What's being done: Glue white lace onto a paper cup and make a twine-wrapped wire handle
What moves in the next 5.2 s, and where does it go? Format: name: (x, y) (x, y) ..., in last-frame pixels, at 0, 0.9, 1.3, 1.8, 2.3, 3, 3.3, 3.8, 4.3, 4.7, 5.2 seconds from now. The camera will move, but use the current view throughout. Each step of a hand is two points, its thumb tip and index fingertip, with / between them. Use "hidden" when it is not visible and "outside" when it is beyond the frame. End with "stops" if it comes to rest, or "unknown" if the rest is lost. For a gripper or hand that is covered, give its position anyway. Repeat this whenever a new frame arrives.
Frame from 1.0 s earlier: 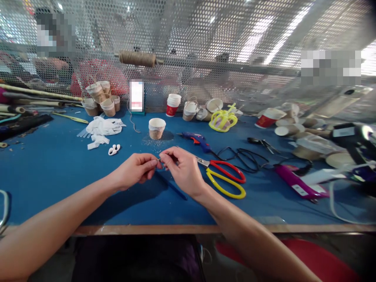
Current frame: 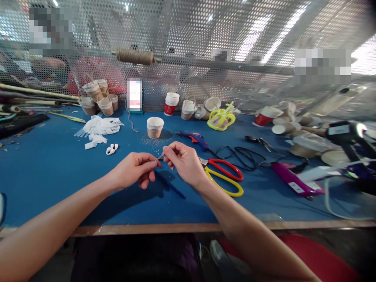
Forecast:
thin twisted metal wire: (160, 158) (158, 160) (161, 158) (164, 151) (163, 151) (161, 159) (144, 148) (145, 150) (143, 145) (144, 151) (143, 148)
blue-handled pliers: (168, 180) (168, 180) (168, 180) (168, 180) (168, 180) (168, 180) (168, 180) (162, 165) (164, 151) (167, 158) (165, 158)
left hand: (160, 163)/(161, 168) (157, 167)/(156, 171) (161, 164)/(158, 171) (159, 169)/(156, 175) (158, 169)/(154, 175) (157, 165)/(165, 164) (145, 147)/(156, 146) (146, 149)/(151, 156) (146, 144)/(149, 150) (148, 147)/(149, 156) (147, 149)/(142, 155)
right hand: (162, 147)/(166, 156) (162, 147)/(164, 152) (160, 148)/(163, 154) (156, 154)/(160, 157) (156, 154)/(160, 157) (158, 150)/(158, 154) (153, 167)/(157, 160) (160, 171)/(162, 163) (160, 163)/(156, 151) (162, 166)/(156, 151) (160, 167)/(155, 156)

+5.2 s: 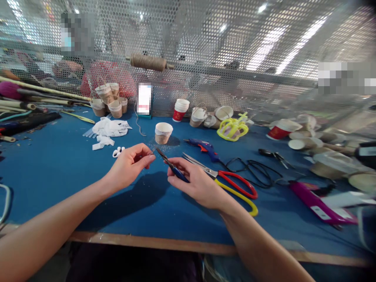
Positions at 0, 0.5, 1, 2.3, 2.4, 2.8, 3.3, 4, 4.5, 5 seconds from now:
thin twisted metal wire: (151, 155) (149, 158) (150, 154) (139, 189) (139, 184) (150, 156) (150, 165) (137, 194) (151, 155) (151, 157)
left hand: (156, 156)/(150, 162) (158, 155)/(155, 163) (153, 156)/(152, 158) (157, 167)/(153, 172) (158, 163)/(154, 171) (155, 155)/(155, 161) (158, 158)/(155, 165) (156, 169)/(155, 176) (156, 155)/(154, 162) (160, 157)/(155, 163)
right hand: (167, 177)/(163, 164) (166, 179)/(161, 164) (165, 177)/(163, 166) (174, 181)/(163, 164) (172, 179)/(163, 163) (167, 176)/(163, 162) (171, 178)/(165, 162) (178, 182)/(166, 164) (170, 176)/(166, 161) (171, 179)/(166, 163)

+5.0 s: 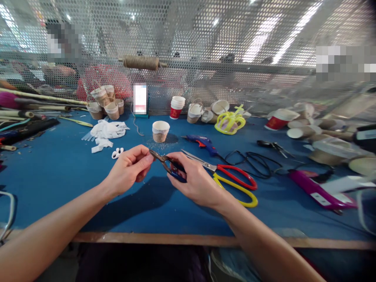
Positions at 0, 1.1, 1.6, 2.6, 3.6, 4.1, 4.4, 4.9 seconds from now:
thin twisted metal wire: (147, 155) (148, 160) (148, 157) (152, 154) (153, 150) stops

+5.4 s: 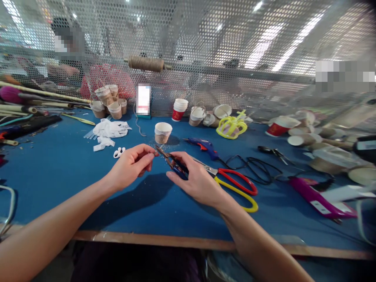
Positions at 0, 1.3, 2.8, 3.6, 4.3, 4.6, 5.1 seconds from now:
thin twisted metal wire: (156, 150) (152, 153) (156, 156) (150, 185) (166, 172) (156, 155) (153, 154)
left hand: (154, 154)/(156, 157) (151, 155)/(153, 162) (157, 157)/(153, 161) (169, 172)/(161, 176) (170, 175)/(164, 179) (160, 156)/(159, 159) (158, 154)/(153, 158)
right hand: (168, 172)/(167, 156) (167, 175)/(165, 163) (167, 175)/(164, 162) (168, 170)/(166, 157) (169, 168)/(168, 154) (168, 170)/(169, 155) (165, 175)/(163, 163)

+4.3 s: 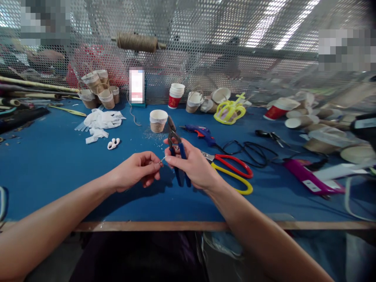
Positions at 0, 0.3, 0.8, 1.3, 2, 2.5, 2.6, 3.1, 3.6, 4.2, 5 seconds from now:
thin twisted metal wire: (162, 161) (151, 144) (148, 143) (149, 144) (149, 144) (148, 146) (149, 146) (149, 146) (151, 144) stops
blue-handled pliers: (177, 150) (173, 151) (168, 157) (169, 158) (170, 156) (170, 155) (170, 155) (171, 155) (170, 156) (170, 156) (170, 151)
left hand: (165, 164)/(160, 168) (154, 144)/(154, 148) (152, 143)/(147, 148) (153, 144)/(147, 149) (151, 148)/(153, 150) (149, 153)/(150, 159) (149, 154)/(150, 160) (150, 152)/(153, 149) (152, 153)/(153, 152) (154, 151)/(152, 153) (148, 153)/(149, 161)
right hand: (165, 156)/(164, 142) (164, 158)/(164, 144) (161, 164)/(158, 152) (161, 163)/(158, 153) (161, 163)/(159, 151) (162, 161)/(161, 150) (162, 161)/(161, 150) (162, 163)/(160, 150) (162, 163)/(160, 154) (161, 163)/(160, 154) (163, 159)/(162, 149)

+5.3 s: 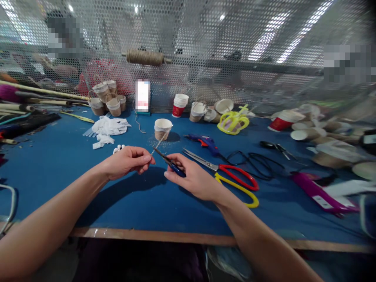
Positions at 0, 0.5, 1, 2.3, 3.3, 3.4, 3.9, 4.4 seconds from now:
thin twisted metal wire: (157, 147) (158, 147) (158, 147) (163, 138) (161, 141) (164, 137) (166, 135) (150, 165)
blue-handled pliers: (173, 165) (172, 166) (172, 166) (173, 165) (171, 166) (172, 164) (172, 167) (171, 185)
left hand: (155, 157)/(153, 164) (156, 160)/(152, 166) (154, 159)/(152, 166) (153, 158)/(153, 162) (152, 158)/(154, 158) (152, 156)/(151, 162) (153, 155)/(148, 163) (151, 155)/(160, 155)
right hand: (164, 172)/(163, 161) (164, 172)/(163, 163) (164, 172)/(164, 163) (164, 172)/(163, 162) (163, 173)/(162, 166) (164, 170)/(164, 161) (162, 173)/(162, 163) (167, 196)/(160, 190)

